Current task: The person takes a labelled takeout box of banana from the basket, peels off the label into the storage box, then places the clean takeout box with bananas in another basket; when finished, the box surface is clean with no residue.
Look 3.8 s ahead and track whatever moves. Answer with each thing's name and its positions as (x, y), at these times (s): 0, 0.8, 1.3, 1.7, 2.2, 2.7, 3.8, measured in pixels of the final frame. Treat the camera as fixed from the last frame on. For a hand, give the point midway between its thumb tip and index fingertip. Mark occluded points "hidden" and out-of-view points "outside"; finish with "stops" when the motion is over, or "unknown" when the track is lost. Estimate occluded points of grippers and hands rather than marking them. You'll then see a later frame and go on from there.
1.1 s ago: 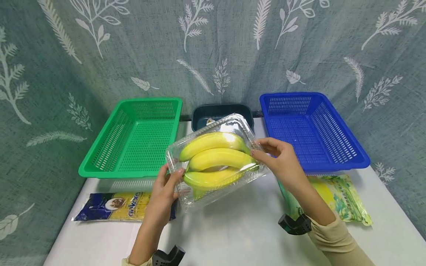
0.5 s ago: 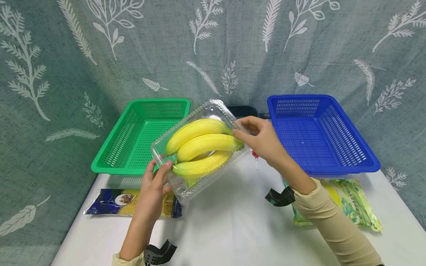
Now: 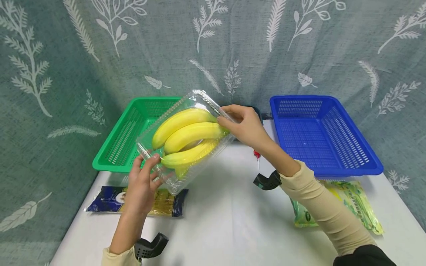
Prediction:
clear plastic takeout box of bananas: (186, 140) (154, 127) (146, 126) (141, 124) (142, 122) (148, 128) (154, 135)
left hand: (151, 152) (123, 143) (112, 139) (108, 138) (106, 139) (118, 136) (126, 133)
right hand: (213, 114) (180, 100) (166, 98) (161, 98) (177, 98) (180, 107) (187, 110)

